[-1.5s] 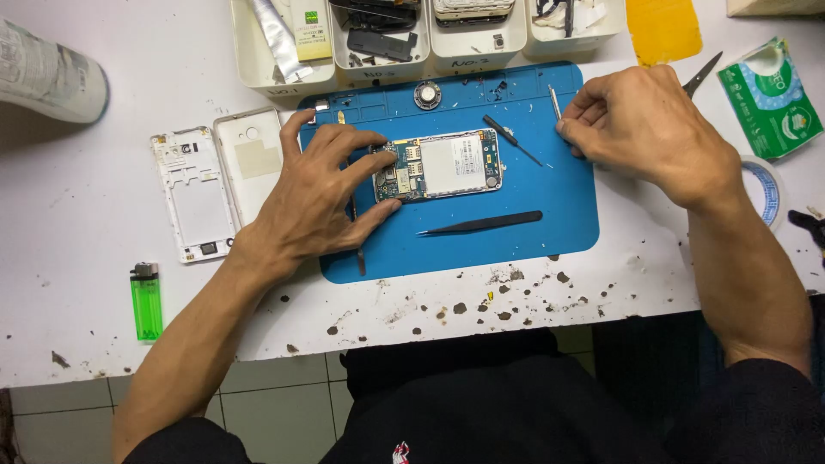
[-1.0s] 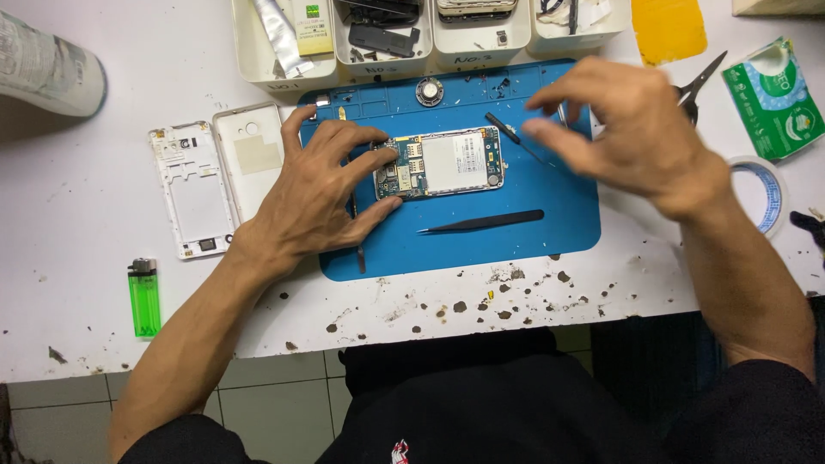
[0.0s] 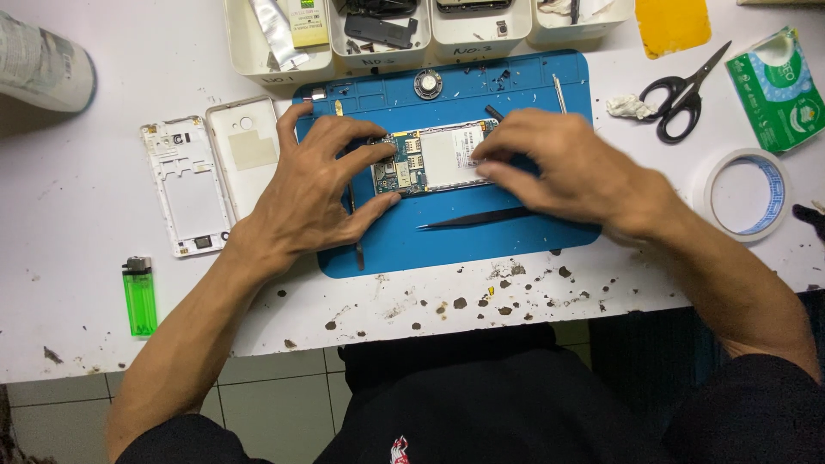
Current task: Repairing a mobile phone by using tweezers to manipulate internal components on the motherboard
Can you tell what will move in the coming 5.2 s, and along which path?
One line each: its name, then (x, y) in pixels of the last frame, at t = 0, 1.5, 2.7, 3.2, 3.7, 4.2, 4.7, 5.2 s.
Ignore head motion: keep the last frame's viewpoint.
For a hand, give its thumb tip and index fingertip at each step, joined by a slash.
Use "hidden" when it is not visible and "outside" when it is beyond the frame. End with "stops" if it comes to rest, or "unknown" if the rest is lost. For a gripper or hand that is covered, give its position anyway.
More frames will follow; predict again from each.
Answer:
small black screwdriver: (499, 117) (495, 138) (476, 154) hidden hidden hidden hidden hidden
right hand: (484, 172)/(475, 159) (493, 138)/(491, 123) (472, 161)/(470, 146) (470, 174)/(462, 159) (479, 176)/(463, 161) (481, 163)/(470, 143) (480, 166)/(467, 144) (475, 176)/(468, 150)

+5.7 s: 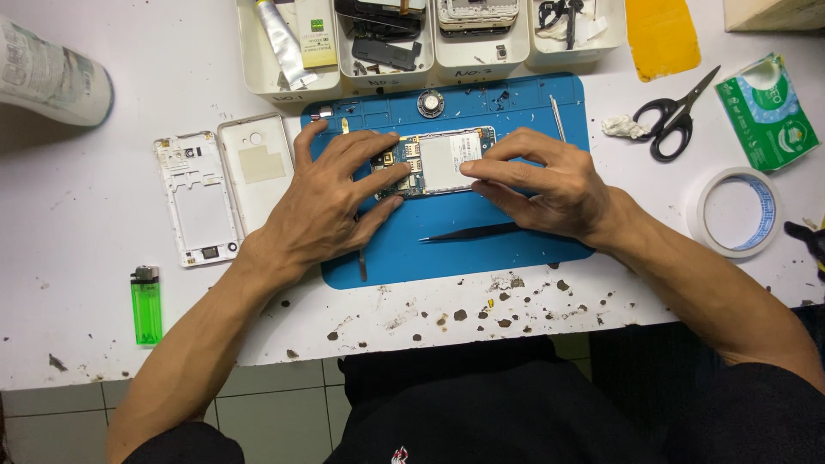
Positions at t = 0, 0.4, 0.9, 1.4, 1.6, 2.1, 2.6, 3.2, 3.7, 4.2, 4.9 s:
left hand: (401, 201)/(408, 167) (401, 201)/(408, 167) (401, 201)/(408, 167) (401, 202)/(409, 166) (401, 201)/(408, 167) (401, 202)/(409, 166) (401, 201)/(409, 166) (400, 202)/(408, 166) (401, 201)/(408, 167) (400, 202)/(407, 168) (422, 232)/(433, 192)

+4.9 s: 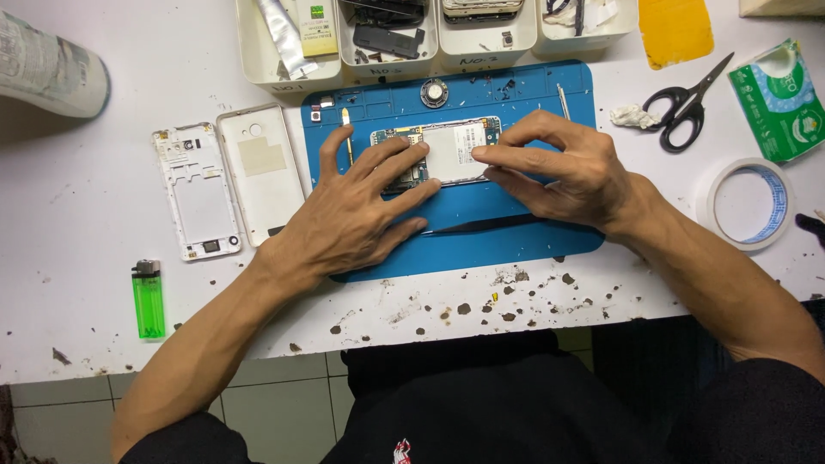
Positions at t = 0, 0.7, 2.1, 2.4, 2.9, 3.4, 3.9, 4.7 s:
left hand: (425, 225)/(437, 183) (423, 220)/(434, 184) (400, 191)/(396, 151) stops
right hand: (490, 175)/(482, 153) (487, 175)/(484, 148) (487, 170)/(480, 155) (491, 171)/(478, 152) (482, 180)/(474, 159) (484, 181)/(473, 157) (488, 180)/(484, 140) (486, 173)/(495, 137)

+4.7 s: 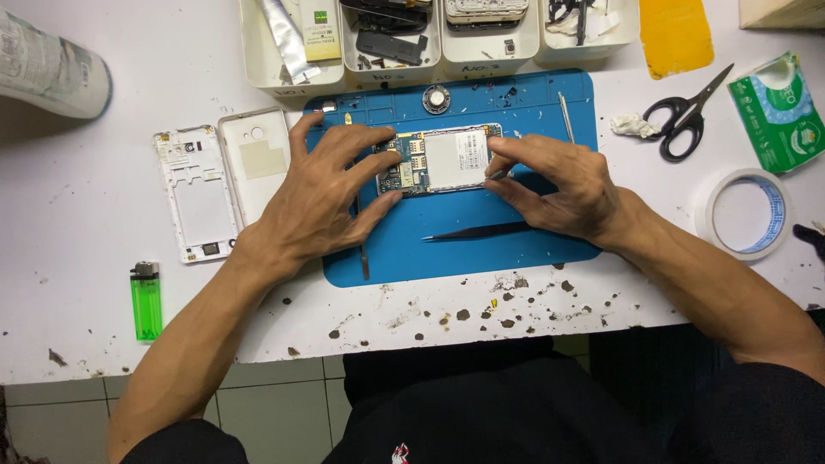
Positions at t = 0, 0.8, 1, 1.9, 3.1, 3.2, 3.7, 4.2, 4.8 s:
right hand: (487, 181)/(497, 146) (484, 199)/(482, 176) (488, 189)/(485, 176) (492, 180)/(476, 169) stops

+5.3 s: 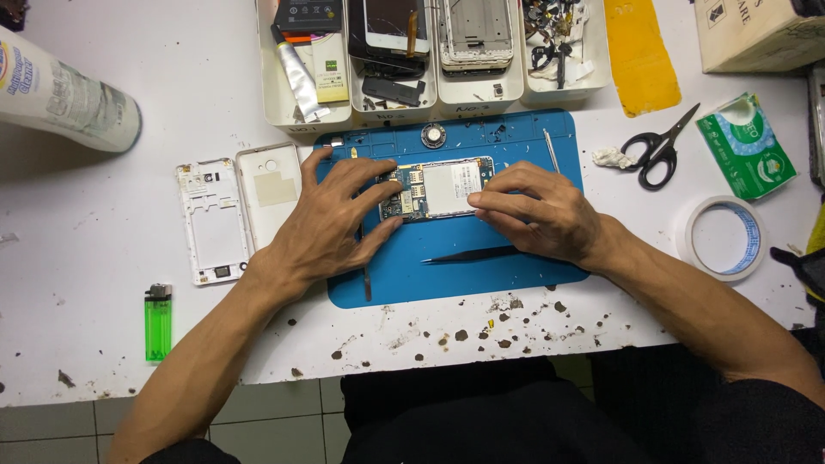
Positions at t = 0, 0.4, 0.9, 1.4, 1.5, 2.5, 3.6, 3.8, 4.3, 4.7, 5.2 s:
right hand: (482, 209)/(467, 200) (483, 206)/(467, 199) (484, 208)/(470, 202) (484, 208)/(468, 201) (482, 209)/(466, 199) (484, 211)/(479, 186) (487, 205)/(474, 198) stops

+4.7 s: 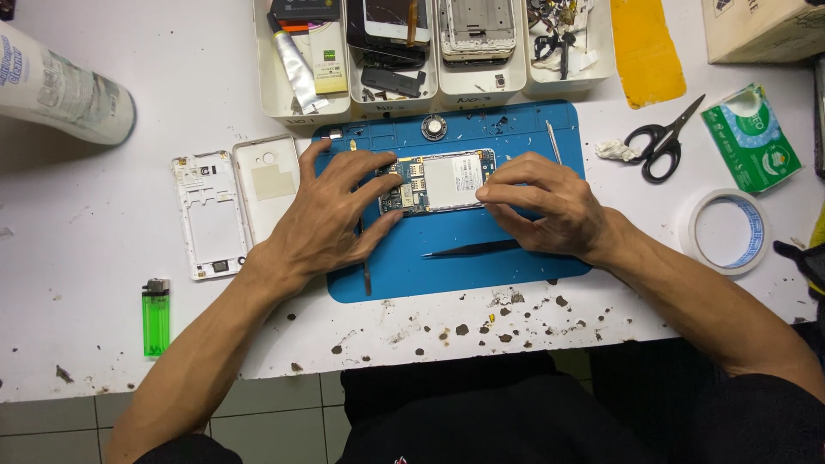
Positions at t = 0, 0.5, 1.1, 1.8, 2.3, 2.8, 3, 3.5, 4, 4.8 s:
small black screwdriver: hidden hidden (490, 197) (541, 144) (541, 126) (537, 129) (535, 130) (534, 133) (536, 130) (538, 127)
right hand: (486, 200)/(475, 197) (488, 197)/(477, 195) (489, 200)/(480, 189) (538, 145)/(549, 121) (543, 129)/(552, 109) (533, 128)/(539, 113) (531, 132)/(534, 118) (526, 137)/(530, 123) (529, 135)/(526, 123) (532, 135)/(533, 122)

